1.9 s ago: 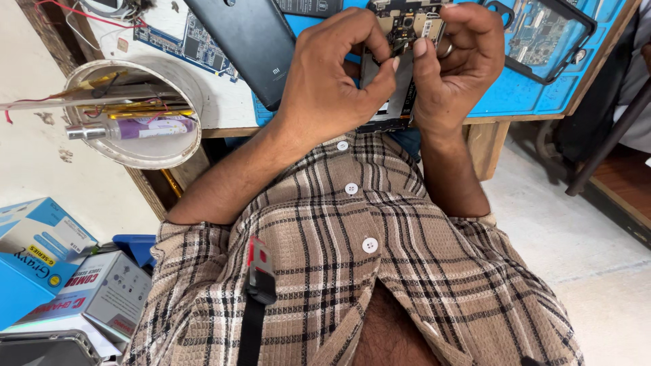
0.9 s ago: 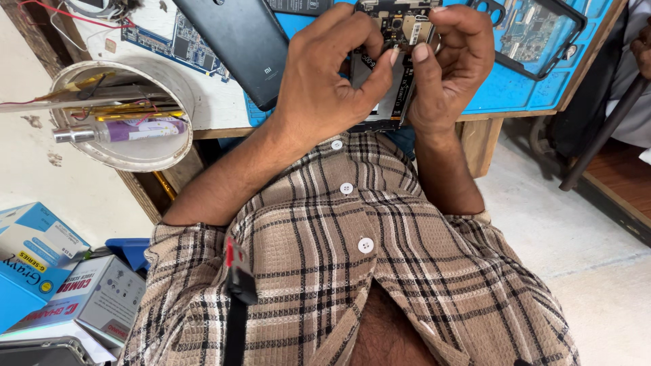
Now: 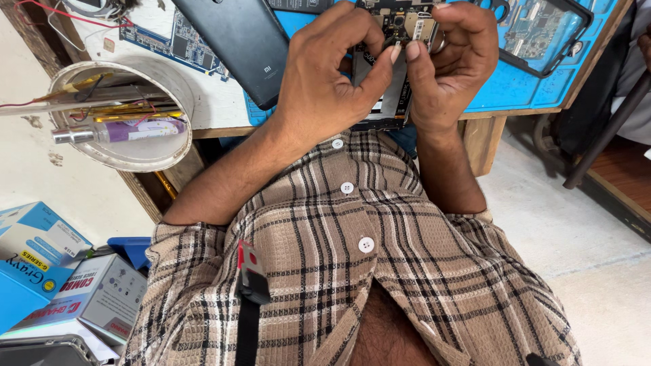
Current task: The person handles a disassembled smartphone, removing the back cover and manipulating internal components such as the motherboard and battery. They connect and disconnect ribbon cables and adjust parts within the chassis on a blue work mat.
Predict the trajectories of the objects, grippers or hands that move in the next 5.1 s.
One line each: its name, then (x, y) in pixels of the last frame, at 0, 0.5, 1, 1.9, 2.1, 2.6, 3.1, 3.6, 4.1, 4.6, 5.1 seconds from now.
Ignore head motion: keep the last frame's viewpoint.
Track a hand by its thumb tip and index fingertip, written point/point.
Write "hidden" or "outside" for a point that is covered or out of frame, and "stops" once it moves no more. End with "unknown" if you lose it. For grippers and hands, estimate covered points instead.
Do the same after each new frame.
left hand: (391, 53)/(377, 54) (392, 56)/(374, 57) (395, 60)/(378, 58) (391, 53)/(376, 56) (392, 50)/(375, 53) (393, 50)/(374, 56) (392, 48)/(373, 54) (391, 49)/(375, 52) (397, 48)/(379, 53) (392, 51)/(380, 39) (391, 44)/(376, 8)

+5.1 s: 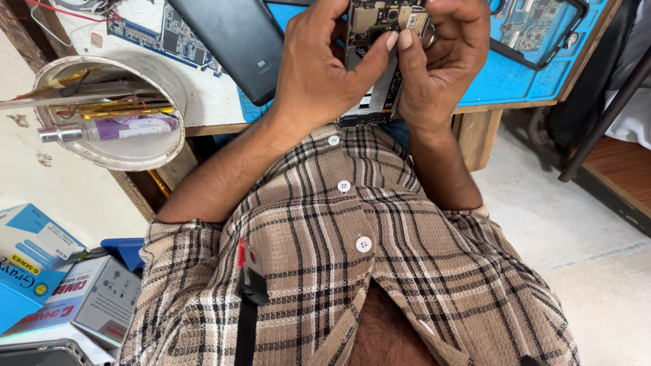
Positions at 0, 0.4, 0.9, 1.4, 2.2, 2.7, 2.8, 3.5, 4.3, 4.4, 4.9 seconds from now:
small black module with flex cable: (378, 35) (375, 34) (374, 29) (370, 22) (374, 26) (373, 25) (373, 25) (381, 27) (375, 30) stops
left hand: (388, 40)/(372, 1) (387, 37)/(370, 4) (386, 36)/(377, 12) (384, 28)/(379, 10) (389, 32)/(382, 17) (388, 32)/(379, 19) (389, 31)/(380, 18) (390, 32)/(381, 16) (387, 32)/(367, 25) (386, 33)/(367, 20) (386, 36)/(368, 26)
right hand: (406, 29)/(438, 7) (417, 34)/(437, 8) (421, 30)/(436, 2) (419, 30)/(432, 2) (412, 29)/(435, 2) (410, 28)/(434, 1) (410, 29)/(434, 2) (410, 22)/outside (406, 23)/outside (409, 25)/outside (408, 28)/(437, 3)

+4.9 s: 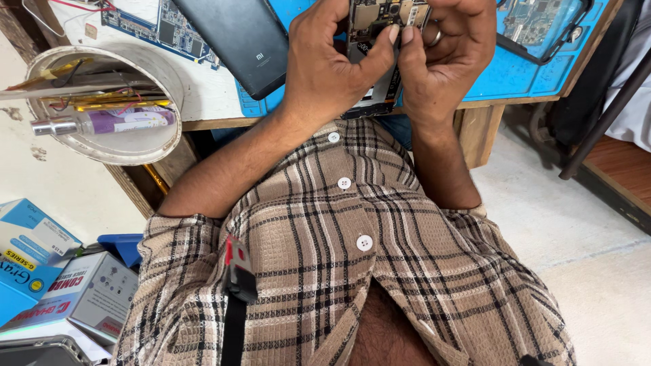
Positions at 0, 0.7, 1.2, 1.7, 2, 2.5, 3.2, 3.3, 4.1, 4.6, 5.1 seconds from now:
opened smartphone chassis with motherboard: (380, 54) (378, 51) (376, 50) (384, 50) (386, 50) (388, 50) (387, 50) (388, 49) (399, 41) (390, 43) (383, 37)
small black module with flex cable: (380, 27) (375, 25) (375, 25) (384, 23) (386, 33) (387, 39) (387, 39) (387, 35) hidden hidden hidden
left hand: (391, 31)/(372, 20) (389, 30)/(369, 10) (388, 29)/(371, 16) (394, 25)/(383, 11) (395, 36)/(380, 16) (396, 44)/outside (398, 42)/outside (396, 38)/outside (399, 56)/outside (375, 56)/outside (377, 48)/outside
right hand: (413, 23)/outside (414, 31)/outside (410, 26)/outside (415, 21)/outside (417, 25)/outside (417, 41)/(454, 12) (415, 32)/(456, 8) (416, 27)/outside (427, 1)/outside (418, 2)/outside (410, 6)/outside

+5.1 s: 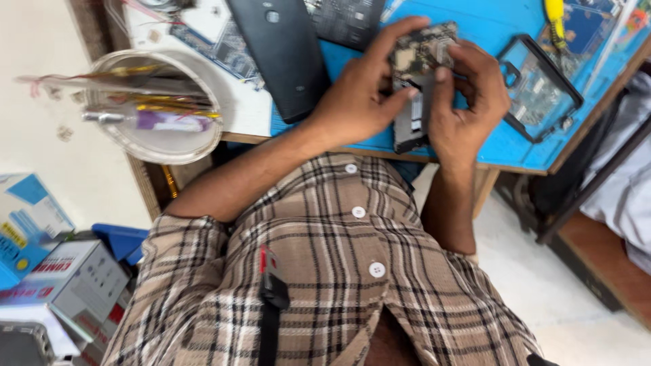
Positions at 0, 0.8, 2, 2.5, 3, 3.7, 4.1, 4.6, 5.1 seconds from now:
opened smartphone chassis with motherboard: (420, 85) (416, 93) (407, 89) (398, 92) (405, 87) (412, 91) (414, 91) (413, 92) (408, 94)
small black module with flex cable: hidden hidden (482, 77) (472, 76) (460, 87) (459, 84) (456, 77) (453, 81) (449, 84)
left hand: (413, 94)/(415, 25) (405, 98)/(425, 25) (402, 89)/(411, 22) (403, 87)/(411, 38) (408, 84)/(409, 35) (417, 85)/(417, 41) (415, 87)/(420, 50) (413, 85)/(416, 55) (408, 85)/(409, 59)
right hand: (445, 66)/(457, 48) (412, 79)/(422, 65) (469, 93)/(484, 87) (467, 89)/(498, 67) (458, 89)/(470, 93) (453, 85)/(464, 92) (454, 78)/(460, 87) stops

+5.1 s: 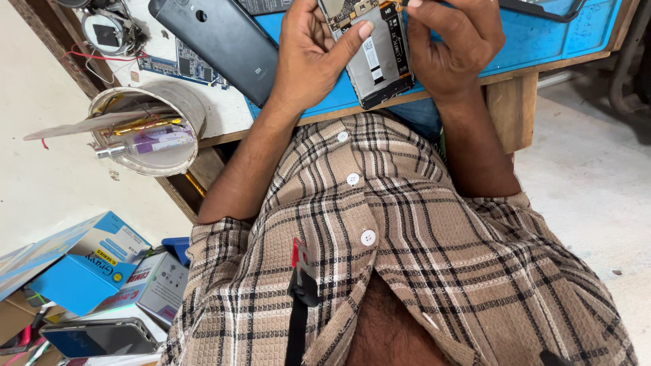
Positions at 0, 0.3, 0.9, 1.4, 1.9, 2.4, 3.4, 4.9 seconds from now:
opened smartphone chassis with motherboard: (368, 37) (370, 37) (371, 38) (369, 36) (369, 35) (364, 35) (362, 25) (379, 32)
small black module with flex cable: (403, 4) (406, 4) (411, 5) outside outside outside outside outside
left hand: (364, 27)/outside (365, 28)/outside (365, 31)/outside (364, 27)/outside (368, 27)/outside (367, 27)/outside (355, 37)/outside (379, 62)/outside
right hand: outside/(413, 7) outside/(417, 6) outside/(420, 11) outside outside (410, 7)/outside outside outside

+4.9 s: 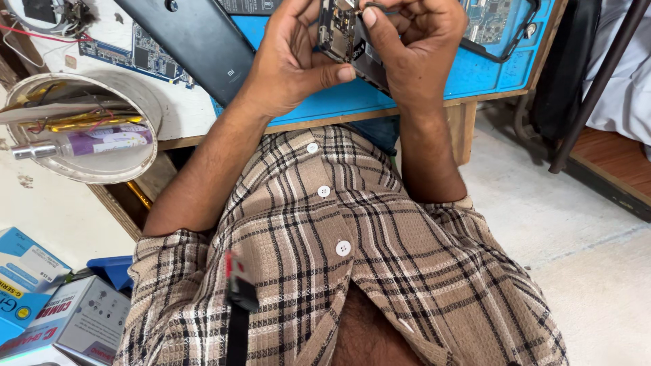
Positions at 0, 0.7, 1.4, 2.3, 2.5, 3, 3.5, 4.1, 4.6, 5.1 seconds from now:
small black module with flex cable: (370, 7) (367, 6) (364, 8) (367, 20) (370, 24) (375, 22) (374, 21) (374, 20) (374, 20) (368, 31)
left hand: (353, 71)/outside (353, 71)/outside (351, 73)/outside (355, 80)/(336, 13) (360, 87)/(341, 21) (361, 89)/(337, 21) (362, 88)/(342, 23) (362, 84)/(341, 12) (364, 85)/(345, 18) (365, 85)/(348, 24)
right hand: (373, 8)/(381, 0) (372, 8)/(389, 7) (372, 8)/(379, 3) (368, 24)/(382, 15) (372, 26)/(386, 13) (377, 26)/(388, 11) (376, 22)/(386, 16) (374, 16)/(380, 18) (373, 25)/(384, 19) (370, 30)/(378, 16)

